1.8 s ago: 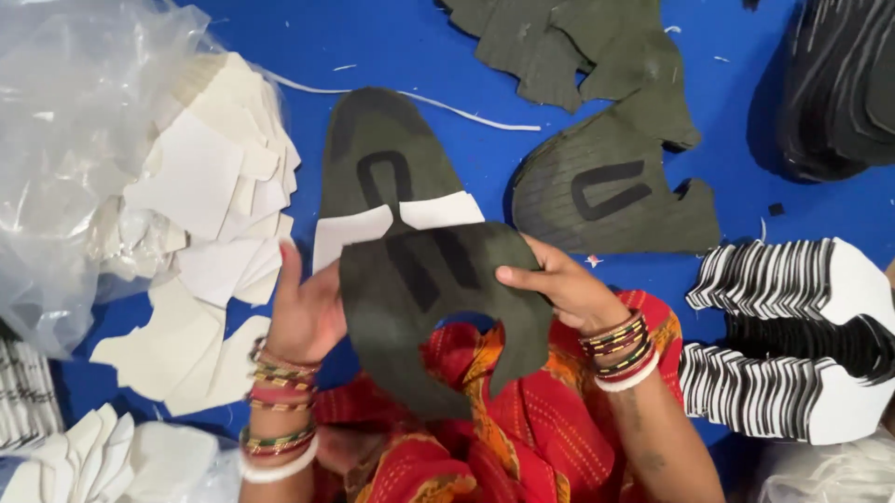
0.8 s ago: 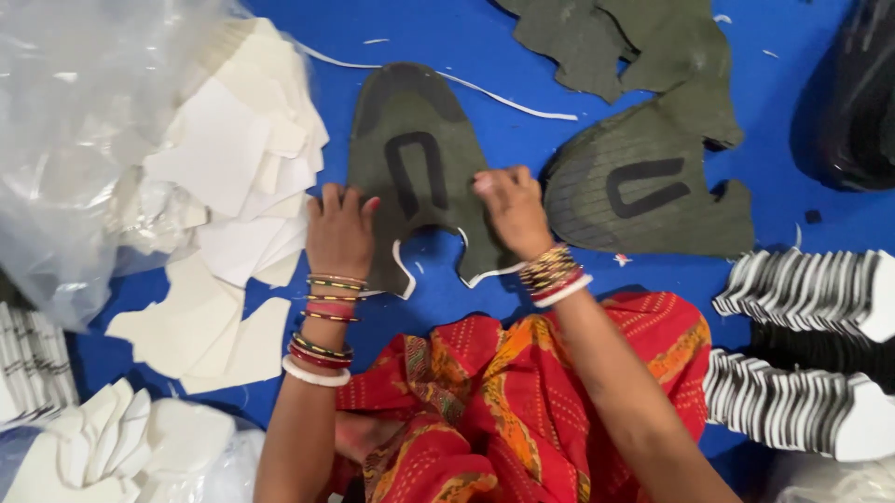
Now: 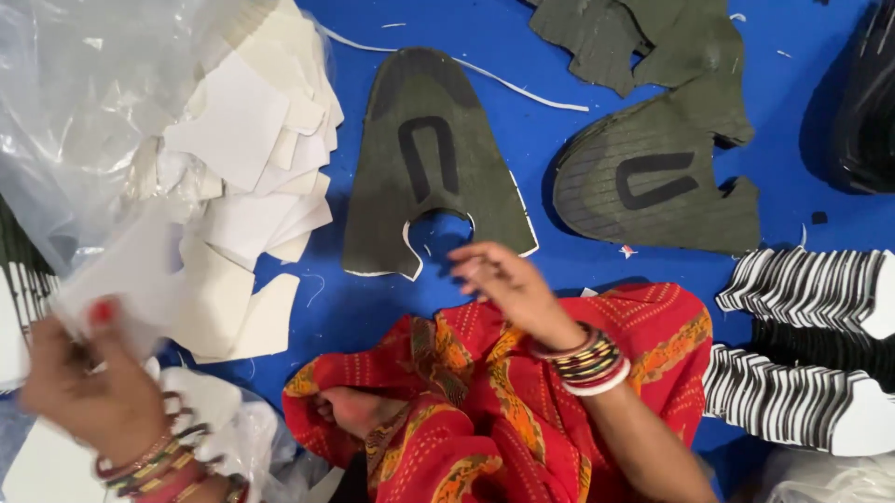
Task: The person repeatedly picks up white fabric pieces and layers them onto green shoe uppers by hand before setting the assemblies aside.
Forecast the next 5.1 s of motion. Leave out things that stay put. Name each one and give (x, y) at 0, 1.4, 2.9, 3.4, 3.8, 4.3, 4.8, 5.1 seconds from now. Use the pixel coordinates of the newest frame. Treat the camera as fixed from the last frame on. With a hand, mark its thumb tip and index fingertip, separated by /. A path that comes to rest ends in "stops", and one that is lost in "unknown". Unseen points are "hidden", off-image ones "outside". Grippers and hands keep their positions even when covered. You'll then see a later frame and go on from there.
white fabric piece: (129, 277) (391, 224) stops
white fabric piece: (207, 300) (207, 300) (214, 285) (190, 283) (149, 278) (173, 287) (261, 380) (261, 380)
white fabric piece: (268, 316) (268, 316) (268, 316) (252, 342) (310, 344) (318, 321) (342, 322) (342, 322)
white fabric piece: hidden hidden hidden (238, 287) (238, 287) (238, 287) (215, 267) (476, 237)
left hand: (105, 308)/(106, 303) (358, 241)/(351, 234) (253, 299)/(205, 278) (203, 303)/(189, 286) (131, 284)/(130, 276) (259, 293)/(219, 290) (232, 328)/(205, 325) (460, 263)/(441, 263)
right hand: (470, 270)/(455, 258) (424, 258)/(426, 249) (454, 280)/(453, 273) (296, 343)/(259, 323) (380, 331)/(348, 331) (371, 353)/(357, 321) (399, 349)/(390, 317) (529, 257)/(521, 238)

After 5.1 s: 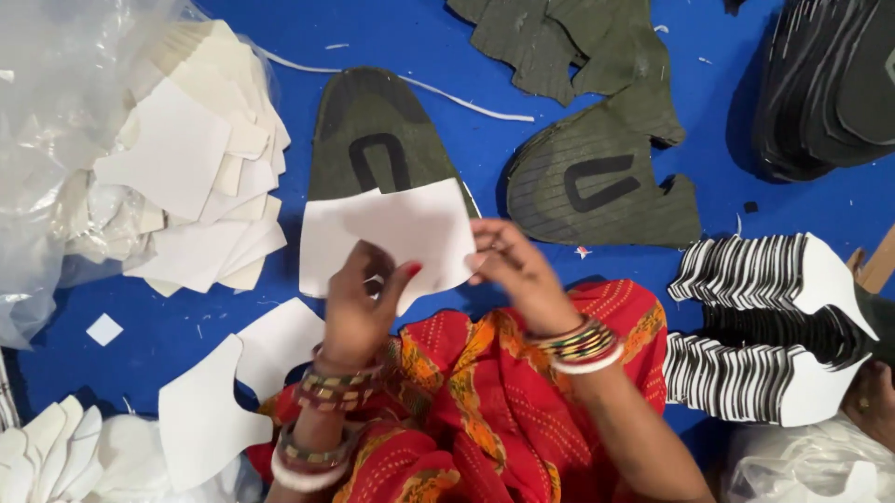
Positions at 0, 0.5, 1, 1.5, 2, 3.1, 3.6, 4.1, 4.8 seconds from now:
green shoe upper: (603, 180) (603, 180) (603, 180) (603, 180) (603, 180) outside (572, 252) (425, 188) (386, 156)
white fabric piece: (420, 238) (456, 215) (450, 221) (449, 219) (464, 207) (464, 206) (489, 205) (489, 205) hidden
left hand: (409, 266)/(391, 267) (444, 286)/(422, 256) (439, 280)/(421, 253) (437, 278)/(427, 265) (423, 245)/(419, 196) (493, 241)/(491, 176) (498, 320)/(524, 279) (351, 213)/(346, 175) (340, 196)/(319, 190)
right hand: (475, 253)/(466, 236) (499, 231)/(498, 225) (489, 233)/(488, 229) (487, 233)/(490, 222) (427, 235)/(426, 194) outside/(884, 235) (678, 221)/(719, 146) (481, 210)/(481, 154) (434, 187)/(446, 162)

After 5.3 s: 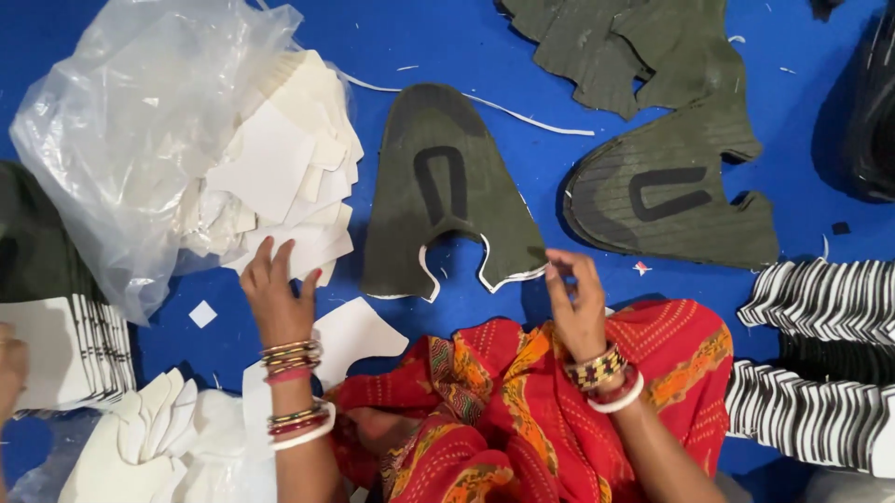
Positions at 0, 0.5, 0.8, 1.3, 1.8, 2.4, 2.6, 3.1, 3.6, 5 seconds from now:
white fabric piece: (260, 412) (260, 412) (260, 412) (260, 412) (260, 412) (260, 412) (260, 412) (260, 412) (302, 386) (326, 380)
white fabric piece: (280, 251) (280, 263) (347, 287) (415, 242) (408, 249) (404, 248) (406, 244) (400, 242) (409, 251) (409, 251)
white fabric piece: hidden hidden hidden (287, 252) (287, 252) (287, 252) (287, 252) (287, 252) (287, 252) (294, 356)
left hand: (312, 276)/(281, 242) (255, 299)/(257, 280) (322, 306)/(322, 291) (376, 261)/(370, 247) (374, 268)/(366, 256) (366, 262)/(363, 252) (371, 262)/(360, 232) (454, 240)/(439, 200) (319, 359)/(264, 328) (295, 304)/(266, 282)
right hand: (551, 271)/(551, 253) (532, 297)/(527, 278) (432, 335)/(420, 292) (436, 278)/(439, 266) (435, 285)/(436, 271) (430, 282)/(434, 269) (430, 282)/(439, 273) (466, 294)/(471, 277) (436, 334)/(435, 326) (414, 345)/(406, 332)

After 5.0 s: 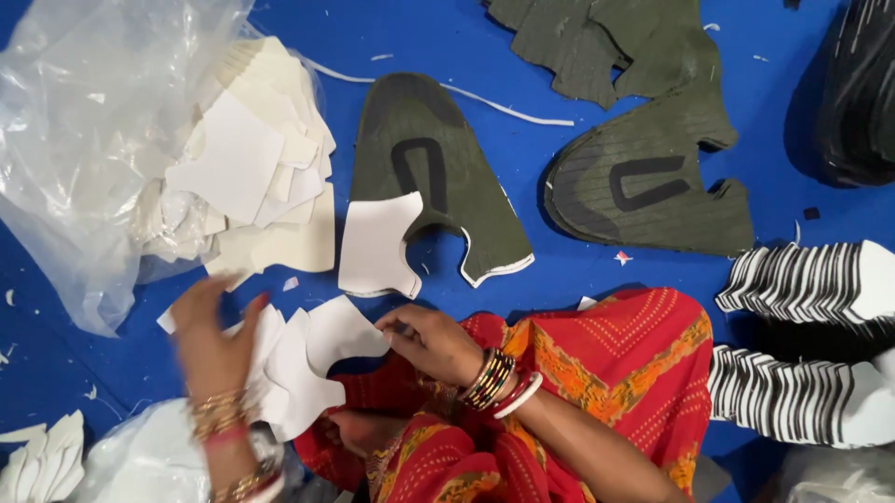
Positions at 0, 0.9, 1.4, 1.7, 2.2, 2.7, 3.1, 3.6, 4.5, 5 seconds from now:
white fabric piece: (227, 156) (227, 156) (228, 156) (261, 209) (299, 227) (487, 222) (486, 225) (482, 223) (480, 219) (499, 222)
white fabric piece: (259, 356) (329, 345) stops
white fabric piece: (189, 314) (211, 336) (241, 370) stops
left hand: (263, 302)/(232, 280) (237, 398)/(217, 380) (282, 186)/(192, 134) (264, 236)/(175, 208) (314, 280)/(290, 268) (483, 294)/(461, 258) (477, 286)/(456, 254) (473, 285)/(467, 273) (471, 257)/(457, 220) (457, 226)/(439, 190)
right hand: (389, 338)/(380, 326) (402, 329)/(394, 319) (409, 340)/(402, 328) (417, 318)/(408, 308) (417, 305)/(415, 273) (523, 235)/(519, 227) (515, 239)/(514, 231) (515, 241)/(521, 229) (478, 238)/(483, 198) (554, 242)/(561, 225)

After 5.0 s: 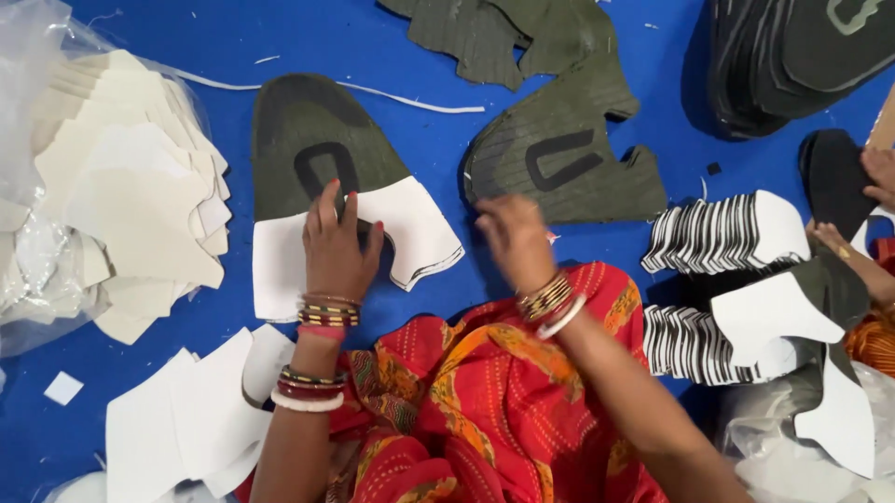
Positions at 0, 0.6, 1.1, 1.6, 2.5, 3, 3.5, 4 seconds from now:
green shoe upper: (565, 158) (562, 146) (561, 119) (519, 153) (398, 250) (335, 149) (334, 153) (312, 161)
white fabric piece: (143, 228) (143, 228) (143, 228) (143, 228) (143, 228) (143, 228) (143, 228) (142, 208)
left hand: (376, 227)/(350, 192) (479, 243)/(485, 207) (505, 228)/(526, 183) (561, 253)/(514, 150) (304, 260)/(305, 217) (291, 223)/(261, 175) (298, 225)/(280, 203) (178, 226)/(100, 201)
right hand: (475, 228)/(478, 210) (506, 204)/(511, 195) (633, 111)/(632, 120) unknown

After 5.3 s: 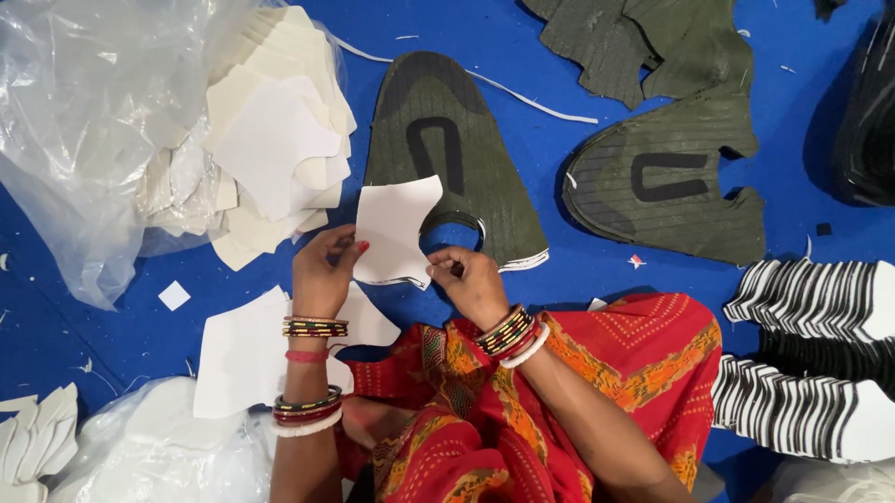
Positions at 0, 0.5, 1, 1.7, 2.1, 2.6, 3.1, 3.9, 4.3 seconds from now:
white fabric piece: (275, 147) (275, 147) (275, 147) (275, 147) (255, 140) (495, 194) (495, 219) stops
left hand: (362, 245)/(351, 230) (359, 242)/(351, 228) (385, 233)/(371, 201) (329, 219)/(308, 187) (242, 185)/(209, 161) (461, 233)/(445, 195) (483, 283)/(461, 236) (484, 279)/(474, 266) (485, 277)/(473, 265)
right hand: (430, 269)/(432, 258) (426, 267)/(429, 259) (426, 272)/(442, 270) (458, 275)/(475, 275) (469, 264)/(472, 251) (536, 229)/(533, 212) (532, 235)/(533, 229) (529, 236)/(536, 222) (528, 239)/(540, 221)

